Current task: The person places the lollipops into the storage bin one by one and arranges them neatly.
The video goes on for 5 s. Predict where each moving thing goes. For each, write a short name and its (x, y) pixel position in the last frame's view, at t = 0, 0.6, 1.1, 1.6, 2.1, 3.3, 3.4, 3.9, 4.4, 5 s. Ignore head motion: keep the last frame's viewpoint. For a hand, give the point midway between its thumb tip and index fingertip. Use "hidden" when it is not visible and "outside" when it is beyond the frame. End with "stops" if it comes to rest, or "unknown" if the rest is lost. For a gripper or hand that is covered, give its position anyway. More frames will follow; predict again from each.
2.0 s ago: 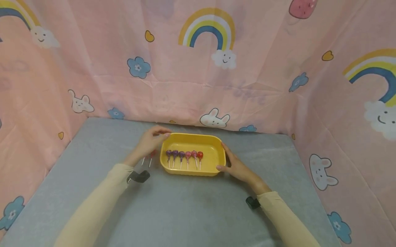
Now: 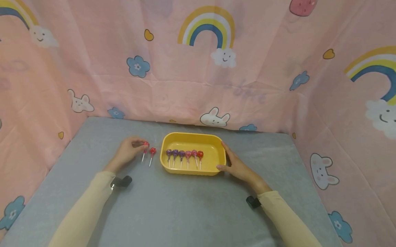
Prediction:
red lollipop: (145, 148) (159, 140) (175, 138) (190, 139) (199, 142) (205, 149) (205, 149) (205, 152) (206, 155) (207, 156)
left hand: (154, 144) (167, 136) (184, 134) (198, 136) (207, 139) (212, 145) (213, 145) (213, 148) (214, 151) (214, 153)

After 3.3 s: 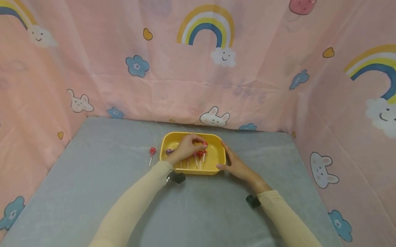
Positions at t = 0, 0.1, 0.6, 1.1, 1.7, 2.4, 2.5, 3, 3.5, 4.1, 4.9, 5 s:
red lollipop: (205, 148) (205, 149) (205, 151) (206, 155) (206, 156) (209, 153) (209, 153) (208, 155) stops
left hand: (212, 144) (213, 145) (213, 147) (214, 151) (214, 152) (216, 149) (216, 150) (215, 153) (214, 154) (214, 153) (206, 141) (200, 139)

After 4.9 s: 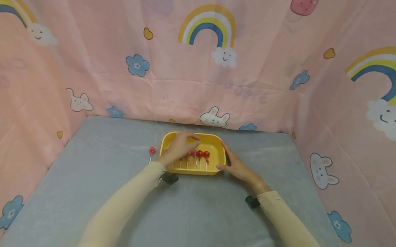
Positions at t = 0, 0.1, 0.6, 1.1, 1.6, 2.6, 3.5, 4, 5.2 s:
red lollipop: (152, 153) (152, 153) (152, 153) (152, 153) (152, 153) (152, 152) (152, 152) (153, 145) (171, 135)
left hand: (206, 142) (201, 139) (173, 136) (162, 140) (160, 145) (160, 150) (159, 149) (161, 142) (178, 133)

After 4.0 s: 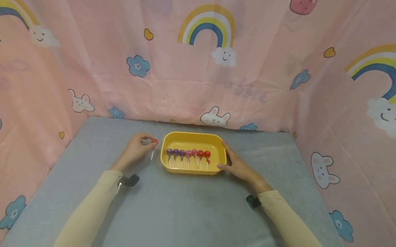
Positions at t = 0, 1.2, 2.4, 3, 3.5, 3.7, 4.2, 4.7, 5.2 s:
red lollipop: (154, 145) (171, 135) (190, 135) (199, 137) (205, 140) (207, 141) (212, 144) (214, 146) (216, 147)
left hand: (162, 143) (179, 133) (198, 132) (205, 134) (211, 138) (214, 139) (217, 142) (220, 144) (221, 144)

